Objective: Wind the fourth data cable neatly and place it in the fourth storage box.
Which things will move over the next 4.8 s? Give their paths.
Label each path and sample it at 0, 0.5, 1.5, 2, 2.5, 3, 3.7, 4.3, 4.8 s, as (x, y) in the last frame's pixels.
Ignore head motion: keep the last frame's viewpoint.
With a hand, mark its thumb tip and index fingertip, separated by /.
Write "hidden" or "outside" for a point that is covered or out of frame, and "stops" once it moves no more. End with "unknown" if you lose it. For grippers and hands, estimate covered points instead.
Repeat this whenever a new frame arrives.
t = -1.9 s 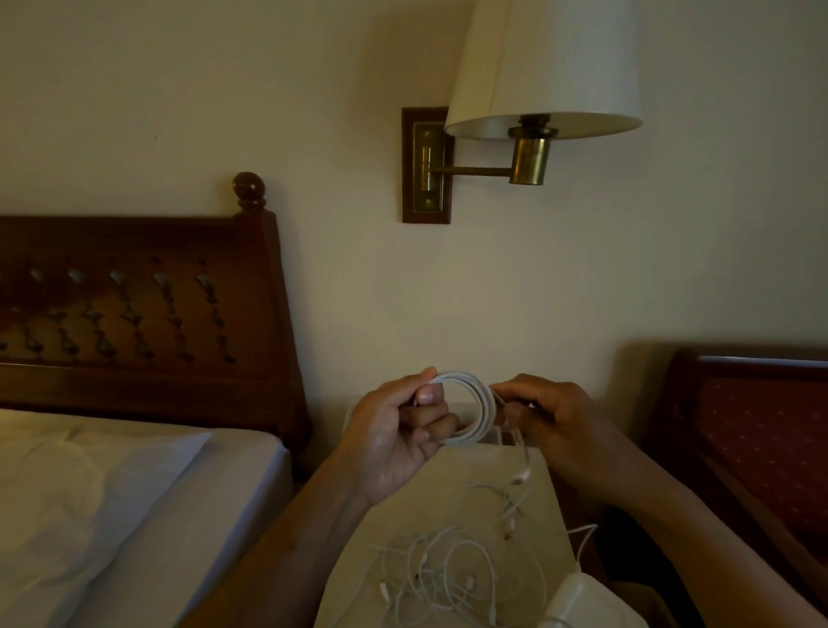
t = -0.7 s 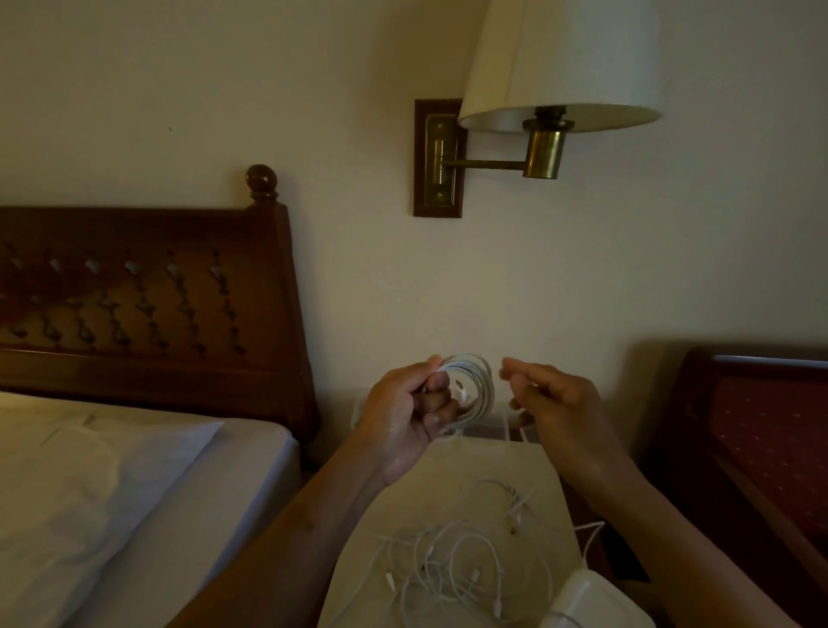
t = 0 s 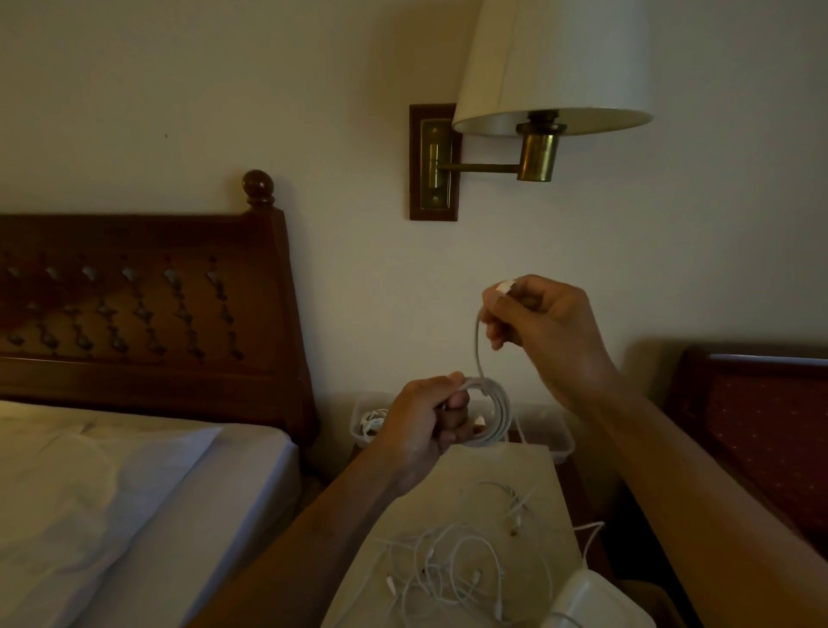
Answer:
white data cable: (484, 408) (461, 381) (472, 402) (466, 405) (464, 405) (467, 395) (453, 389) (450, 400) (456, 390)
left hand: (457, 377)/(458, 409) (426, 347)/(423, 378) (438, 366)/(433, 401) (449, 371)/(426, 396) (444, 374)/(424, 397) (450, 367)/(429, 399) (427, 359)/(419, 385) (427, 366)/(417, 395) (423, 370)/(433, 407)
right hand: (491, 295)/(484, 304) (472, 394)/(458, 391) (457, 325)/(461, 321) (480, 389)/(465, 390) (478, 397)/(460, 382) (451, 402)/(468, 363) (496, 405)/(497, 406) (491, 417)/(488, 436) (479, 389)/(466, 396)

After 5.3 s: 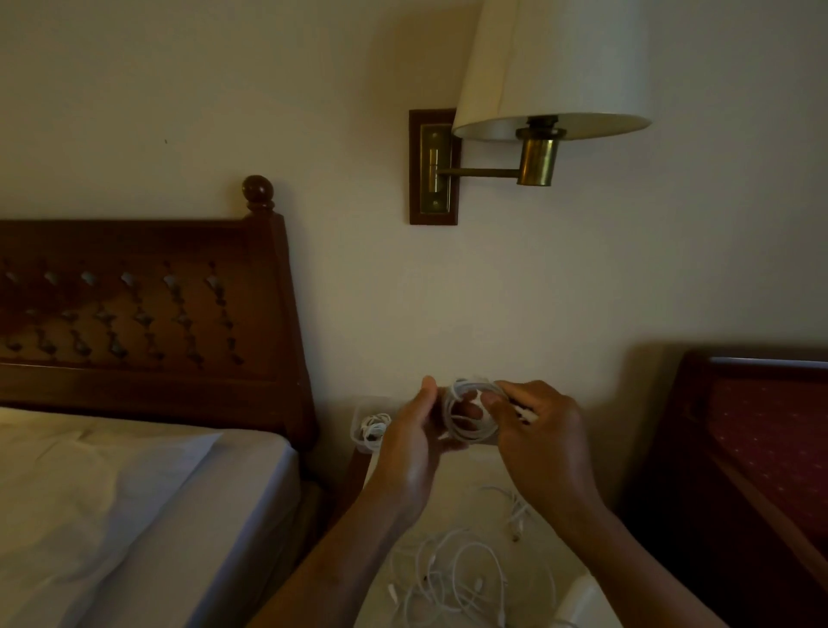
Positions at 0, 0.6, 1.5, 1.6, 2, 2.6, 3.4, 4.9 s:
white data cable: (472, 408) (477, 411) (473, 404) (477, 407) (480, 400) (475, 391) (484, 401) (483, 421)
left hand: (435, 379)/(478, 397) (461, 369)/(472, 406) (452, 362)/(477, 382) (456, 368)/(471, 383) (480, 388)/(470, 391) (475, 383)/(467, 388) (440, 394)/(456, 396) (438, 385)/(446, 401)
right hand: (488, 395)/(480, 387) (494, 394)/(492, 365) (492, 388)/(489, 367) (496, 394)/(494, 367) (499, 381)/(495, 356) (493, 376)/(493, 358) (500, 382)/(495, 360) (535, 410)/(508, 388)

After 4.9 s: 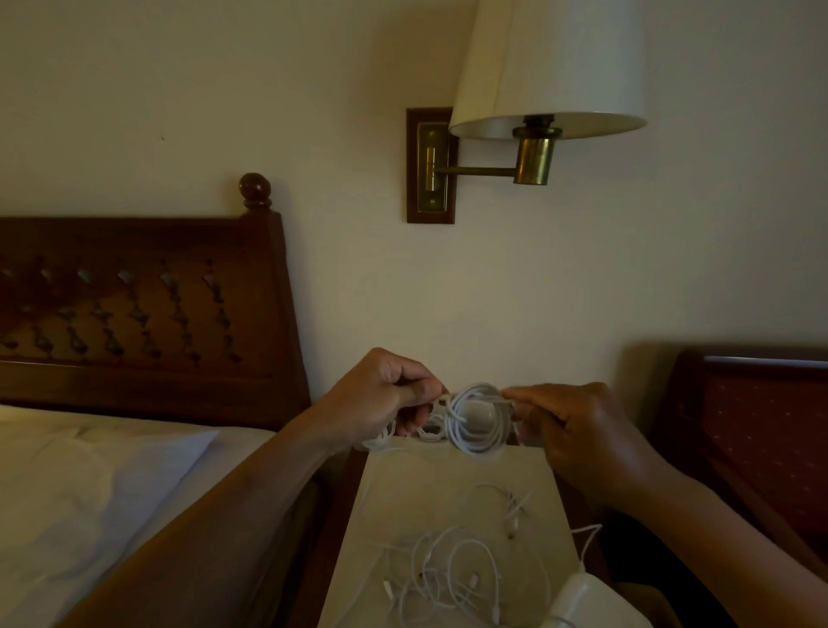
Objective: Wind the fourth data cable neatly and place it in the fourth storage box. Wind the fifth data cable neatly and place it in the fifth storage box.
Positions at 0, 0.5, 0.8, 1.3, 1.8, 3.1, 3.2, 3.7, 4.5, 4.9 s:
white data cable: (477, 418) (476, 403) (480, 415) (481, 432) (474, 460) (427, 433) (427, 435) (421, 431) (421, 431) (433, 430)
left hand: (432, 383)/(441, 398) (426, 386)/(434, 400) (438, 386)/(450, 404) (464, 409)/(462, 417) (455, 437)/(469, 434) (401, 514)/(396, 489) stops
right hand: (528, 407)/(502, 386) (522, 393)/(506, 368) (497, 403)/(486, 383) (498, 411)/(495, 409) (476, 442)/(466, 434) (432, 415)/(434, 426) (434, 418)/(436, 425) (428, 424)/(431, 422) (430, 417)/(427, 416) (486, 517)/(470, 508)

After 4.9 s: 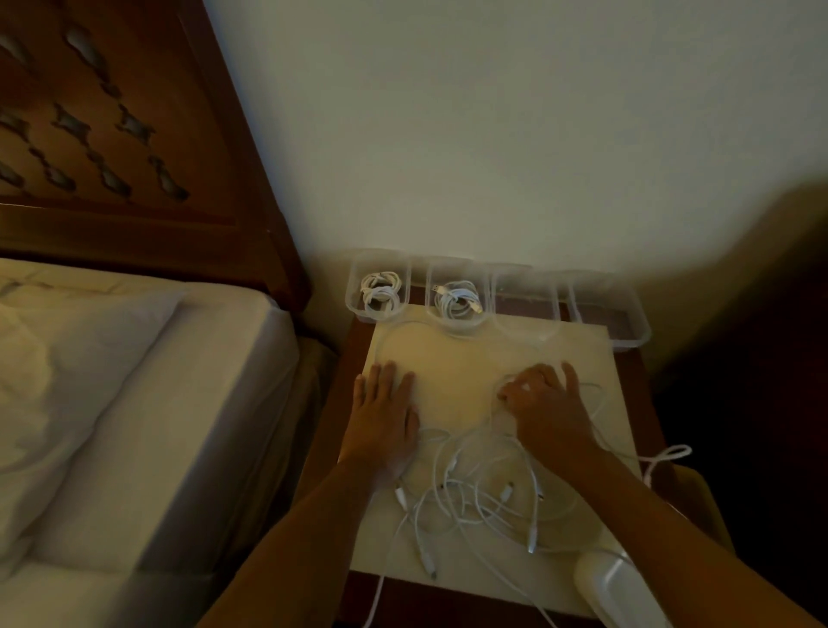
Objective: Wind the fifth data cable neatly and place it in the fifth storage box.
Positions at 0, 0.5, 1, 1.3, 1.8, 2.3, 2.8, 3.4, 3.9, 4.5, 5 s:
white USB data cable: (517, 395) (514, 307) (571, 175) (569, 175) (556, 211) (525, 184) (527, 286) (558, 202) (440, 265) (454, 245) (451, 297)
left hand: (414, 404)/(410, 373) (510, 337)/(504, 310) (526, 196)/(543, 213) (502, 129)/(535, 145) (581, 221)/(544, 236) outside/(483, 67) (534, 212)/(514, 281) (529, 120)/(553, 175) (424, 155)/(399, 269) (464, 94)/(474, 180) (490, 257)/(409, 322)
right hand: (524, 412)/(503, 399) (554, 300)/(533, 292) (641, 180)/(603, 162) (599, 259)/(581, 270) (603, 218)/(582, 243) (563, 357)/(553, 346) (583, 284)/(560, 292) (551, 318)/(551, 287) (536, 266)/(521, 285) (493, 343)/(475, 366) (531, 301)/(496, 310)

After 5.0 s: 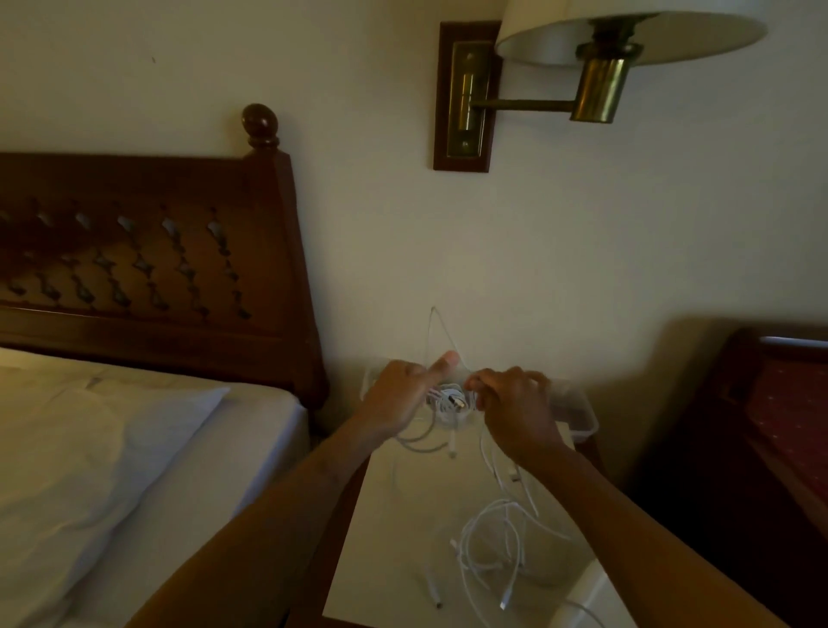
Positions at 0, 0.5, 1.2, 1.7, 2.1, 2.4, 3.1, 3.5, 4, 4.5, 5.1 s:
white USB data cable: (440, 382) (444, 343) (471, 386) (463, 352) (446, 338) (453, 336) (458, 345) (456, 341) (444, 334) (438, 345) (440, 348)
left hand: (460, 355)/(414, 394) (417, 283)/(426, 317) (472, 388)/(476, 380) (442, 341)/(446, 358) (420, 320)/(429, 339) (429, 312)/(435, 334) (434, 321)/(442, 343) (436, 317)/(442, 341) (408, 318)/(417, 335) (406, 328)/(411, 347) (410, 330)/(405, 357)
right hand: (492, 388)/(470, 394) (481, 419)/(479, 429) (502, 407)/(481, 402) (487, 410)/(489, 422) (476, 405)/(482, 380) (515, 387)/(491, 394) (525, 398)/(516, 414) (520, 385)/(512, 386) (534, 363)/(523, 371) (516, 362)/(501, 381) (588, 356)/(589, 369)

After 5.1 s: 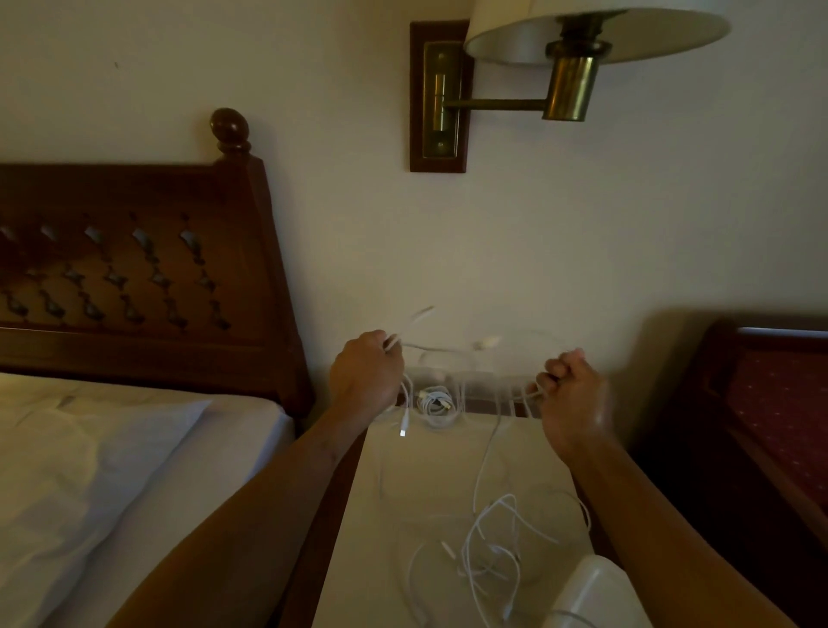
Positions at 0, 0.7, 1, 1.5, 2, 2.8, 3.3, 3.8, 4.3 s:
white USB data cable: (420, 352) (441, 337) (408, 313) (460, 358) (448, 364) (503, 493) (484, 494) (475, 482) (473, 445)
left hand: (390, 335)/(386, 363) (445, 296)/(420, 331) (390, 267)/(373, 305) (400, 343)/(388, 377) (378, 313)/(378, 344) (422, 503)/(431, 438) (489, 486)/(515, 502) (481, 440)/(532, 451) (484, 438)/(496, 456)
right hand: (569, 355)/(570, 368) (466, 408)/(461, 401) (487, 409)/(481, 422) (542, 289)/(534, 288) (511, 309)/(512, 276) (533, 443)/(503, 423) (489, 469)/(467, 456) (496, 480)/(474, 467) (461, 517)/(449, 515)

